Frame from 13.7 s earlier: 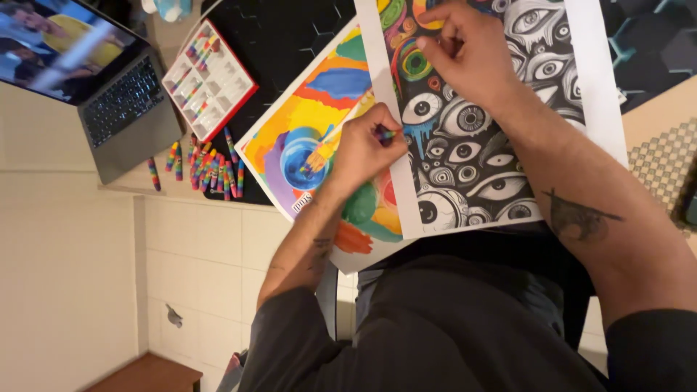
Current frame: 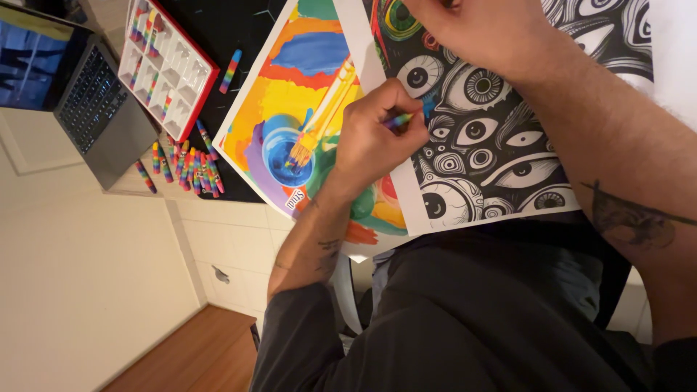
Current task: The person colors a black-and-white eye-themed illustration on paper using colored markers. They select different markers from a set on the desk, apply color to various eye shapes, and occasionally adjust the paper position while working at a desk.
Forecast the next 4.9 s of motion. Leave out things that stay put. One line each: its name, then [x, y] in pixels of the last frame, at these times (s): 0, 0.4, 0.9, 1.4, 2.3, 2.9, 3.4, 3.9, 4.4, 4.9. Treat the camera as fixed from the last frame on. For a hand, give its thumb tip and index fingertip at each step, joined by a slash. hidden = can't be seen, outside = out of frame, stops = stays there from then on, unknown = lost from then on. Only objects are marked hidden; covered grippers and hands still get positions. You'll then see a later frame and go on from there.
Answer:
blue crayon with rainbow wrapper: [401, 120] [398, 118] [398, 118] [398, 119] [278, 163] [383, 124] [382, 122] [377, 120] [380, 122] [383, 124]
left hand: [421, 114]/[410, 109] [416, 113]/[405, 109] [419, 114]/[408, 109] [418, 115]/[406, 110] [293, 157]/[282, 158] [401, 124]/[391, 117] stops

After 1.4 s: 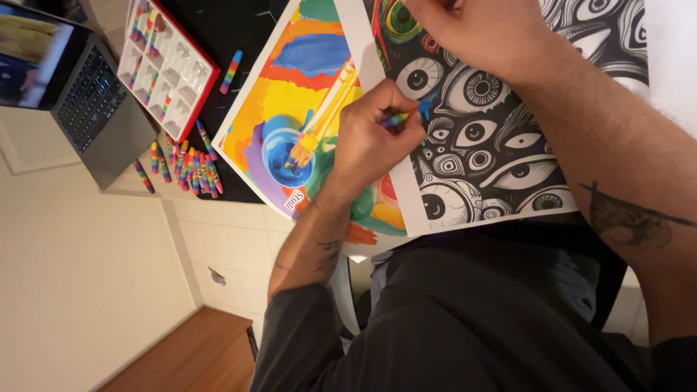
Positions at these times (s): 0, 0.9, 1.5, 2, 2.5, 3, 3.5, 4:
blue crayon with rainbow wrapper: [397, 119] [279, 162] [383, 124] [382, 122] [378, 120] [380, 122] [383, 123] [387, 118]
left hand: [418, 115]/[406, 110] [294, 156]/[283, 157] [401, 124]/[391, 117] [399, 124]/[389, 116] [398, 123]/[387, 116] [399, 123]/[389, 115] [402, 124]/[392, 117] [403, 121]/[394, 111]
right hand: [413, 1]/[427, 7] outside outside outside outside stops

